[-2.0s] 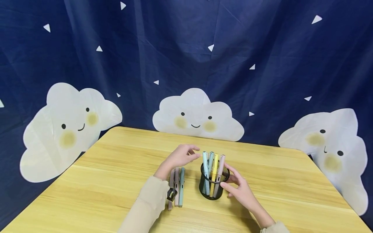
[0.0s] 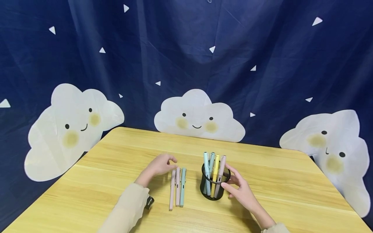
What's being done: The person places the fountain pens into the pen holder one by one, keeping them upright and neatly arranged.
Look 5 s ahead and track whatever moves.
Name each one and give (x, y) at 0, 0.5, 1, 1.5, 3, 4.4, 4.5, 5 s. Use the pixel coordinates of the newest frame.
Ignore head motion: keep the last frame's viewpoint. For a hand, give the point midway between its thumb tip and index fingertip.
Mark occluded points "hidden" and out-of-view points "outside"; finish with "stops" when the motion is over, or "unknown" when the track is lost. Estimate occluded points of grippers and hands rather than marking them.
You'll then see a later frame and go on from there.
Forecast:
pale pink fountain pen: (172, 189) (172, 189) (172, 189) (173, 188) (171, 185) (175, 178) (176, 177) (183, 173)
left hand: (176, 165) (173, 170) (173, 175) (175, 178) (173, 180) (178, 168) (179, 167) (184, 162)

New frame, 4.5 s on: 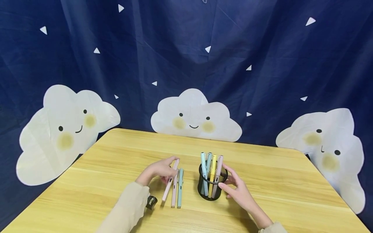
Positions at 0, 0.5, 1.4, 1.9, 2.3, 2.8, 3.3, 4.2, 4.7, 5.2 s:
pale pink fountain pen: (171, 179) (178, 175) (185, 173) (186, 170) (189, 168) (193, 160) (198, 155) (202, 154) (202, 157) (202, 160)
left hand: (176, 168) (181, 163) (191, 160) (193, 156) (196, 155) (198, 150) (201, 146) (203, 144) (204, 149) (203, 148)

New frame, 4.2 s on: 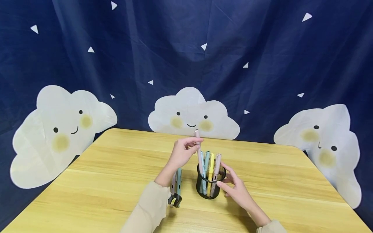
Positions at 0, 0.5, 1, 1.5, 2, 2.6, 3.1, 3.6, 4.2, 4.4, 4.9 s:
pale pink fountain pen: (199, 153) (200, 156) (199, 159) (200, 164) (202, 169) (204, 174) (204, 177) stops
left hand: (201, 143) (201, 148) (201, 148) (199, 147) (200, 152) (202, 157) (203, 159) (192, 157) (185, 158) (181, 161) (177, 168)

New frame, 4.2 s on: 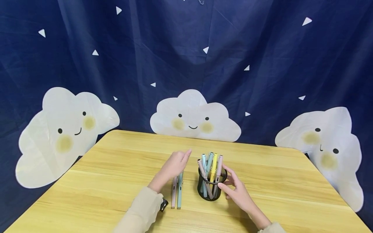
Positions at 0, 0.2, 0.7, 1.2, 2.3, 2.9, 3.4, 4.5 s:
pale pink fountain pen: (174, 188) (174, 188) (174, 188) (174, 188) (174, 188) (170, 187) (170, 186) (176, 176)
left hand: (186, 159) (183, 162) (179, 169) (177, 175) (176, 178) (175, 178) (174, 177) (180, 166)

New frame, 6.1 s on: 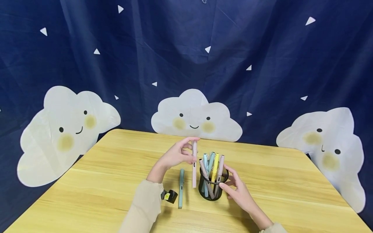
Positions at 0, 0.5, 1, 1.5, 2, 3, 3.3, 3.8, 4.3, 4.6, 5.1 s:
pale pink fountain pen: (194, 164) (205, 157) (208, 156) (210, 165) (212, 173) (213, 176) stops
left hand: (198, 149) (203, 141) (208, 141) (209, 146) (210, 154) (208, 154) (205, 153) (202, 153) (198, 155) (196, 155) (193, 155)

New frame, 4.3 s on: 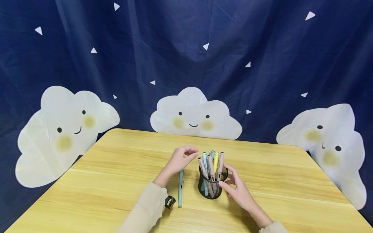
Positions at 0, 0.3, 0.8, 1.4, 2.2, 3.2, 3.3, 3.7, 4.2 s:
left hand: (197, 153) (195, 154) (192, 154) (190, 156) (188, 160) (187, 167) (186, 167) (186, 168) (185, 170)

